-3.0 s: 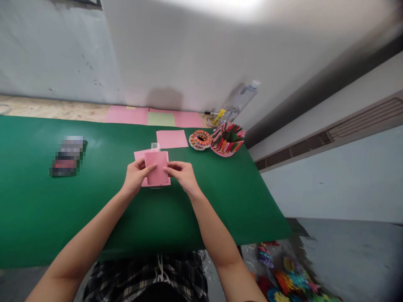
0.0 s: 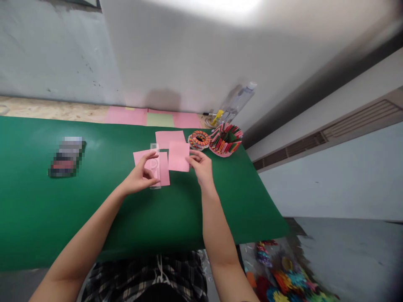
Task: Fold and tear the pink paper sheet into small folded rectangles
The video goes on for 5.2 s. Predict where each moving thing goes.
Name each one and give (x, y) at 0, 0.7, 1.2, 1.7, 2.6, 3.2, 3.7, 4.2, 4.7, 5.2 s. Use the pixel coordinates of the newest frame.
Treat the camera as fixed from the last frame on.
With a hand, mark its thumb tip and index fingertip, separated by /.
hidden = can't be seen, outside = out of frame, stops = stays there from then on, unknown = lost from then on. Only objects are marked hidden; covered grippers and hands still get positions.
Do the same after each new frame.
pink paper piece: (179, 156) (190, 162) stops
pink paper piece: (170, 138) (169, 139) (161, 138) (148, 159) (155, 168) stops
left hand: (159, 180)/(158, 152) (157, 177)/(160, 166) (159, 174)/(157, 156) (152, 161)/(152, 157) (155, 163)/(153, 157) (156, 166)/(151, 157) stops
right hand: (185, 157)/(187, 152) (161, 139)/(175, 133) (165, 145)/(165, 131) (147, 179)/(149, 161) (160, 167)/(162, 163) (160, 168)/(161, 162) (160, 168)/(161, 164) (160, 169)/(158, 161) stops

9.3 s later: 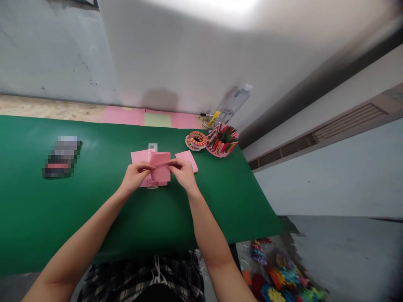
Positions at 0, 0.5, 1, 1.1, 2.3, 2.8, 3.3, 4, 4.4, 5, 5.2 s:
pink paper piece: (161, 167) (161, 168) (164, 167) (165, 168) (182, 159) (189, 161) stops
pink paper piece: (144, 162) (144, 162) (144, 162) (144, 162) (144, 162) (144, 162) (149, 168) (154, 150) (161, 162) (156, 164) (155, 166)
clear plastic stencil ruler: (152, 165) (152, 165) (152, 165) (152, 165) (152, 165) (152, 164) (138, 156) stops
left hand: (152, 169)/(153, 169) (154, 170)/(154, 158) (159, 175)/(158, 156) (160, 178)/(159, 156) (158, 184)/(152, 150) (154, 180)/(153, 162) (144, 170)/(141, 156) (158, 175)/(153, 150) (162, 176)/(163, 167) (155, 168)/(151, 159) (156, 169)/(152, 160)
right hand: (167, 166)/(165, 164) (167, 167)/(166, 164) (169, 165)/(168, 162) (169, 164)/(169, 162) (187, 157)/(185, 155) (160, 181)/(157, 160) (160, 177)/(155, 160) (165, 174)/(175, 147) (164, 173)/(165, 156) (161, 170)/(162, 166) (159, 171)/(160, 168)

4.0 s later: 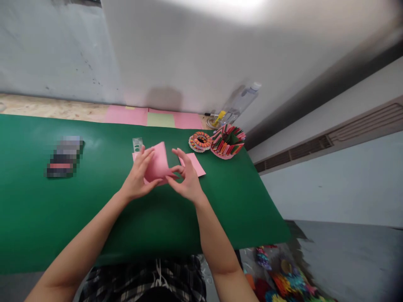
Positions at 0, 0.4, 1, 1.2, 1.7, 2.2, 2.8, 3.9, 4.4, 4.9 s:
pink paper piece: (157, 164) (163, 175) (157, 172) (156, 173) (157, 174) (157, 173) (159, 175) (169, 172) stops
left hand: (161, 178)/(156, 152) (165, 179)/(166, 169) (158, 170)/(154, 160) (159, 171)/(155, 162) (159, 172)/(156, 162) (159, 172)/(156, 162) (162, 173)/(158, 164) (159, 173)/(161, 173) (162, 179)/(159, 157) (160, 174)/(160, 168)
right hand: (168, 177)/(179, 149) (167, 176)/(168, 158) (163, 173)/(165, 168) (162, 174)/(163, 170) (163, 174)/(163, 168) (163, 174)/(163, 169) (163, 174)/(163, 169) (173, 171)/(174, 165) stops

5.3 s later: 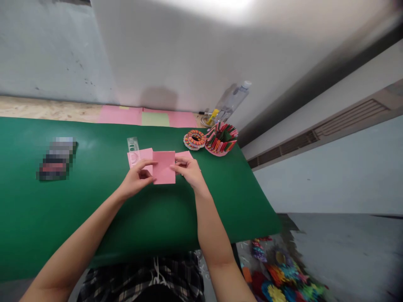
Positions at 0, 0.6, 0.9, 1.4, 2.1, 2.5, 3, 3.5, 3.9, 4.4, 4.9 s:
pink paper piece: (164, 167) (185, 162) (180, 162) (179, 163) (180, 160) stops
pink paper piece: (142, 160) (142, 160) (145, 167) (145, 165) (147, 170) (146, 171) (144, 170) (147, 171) stops
left hand: (156, 178)/(158, 164) (154, 174)/(150, 153) (154, 175)/(152, 156) (148, 164)/(148, 157) (152, 166)/(149, 159) stops
right hand: (170, 166)/(170, 159) (191, 160)/(190, 157) (188, 157)/(187, 153) (174, 159)/(174, 152) (158, 169)/(157, 163) stops

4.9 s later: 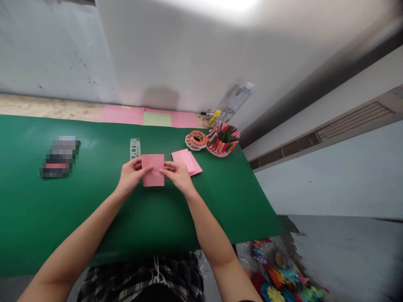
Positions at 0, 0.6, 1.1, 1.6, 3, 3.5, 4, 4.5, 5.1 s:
pink paper piece: (153, 170) (159, 171) (161, 168) (161, 168) (161, 169) (165, 168) (158, 171) (156, 179) (165, 164)
left hand: (153, 166)/(149, 159) (153, 169)/(148, 163) (151, 167)/(150, 166) (152, 168)/(153, 165) (153, 185)/(157, 154) (153, 189)/(156, 153) (151, 168)/(153, 153) (155, 169)/(157, 160) (152, 180)/(150, 156)
right hand: (158, 170)/(158, 163) (165, 169)/(163, 161) (165, 168)/(165, 158) (165, 168)/(165, 159) (167, 168)/(166, 158) (170, 166)/(171, 156) (166, 176)/(164, 167) (158, 181)/(167, 175) (179, 160)/(174, 157)

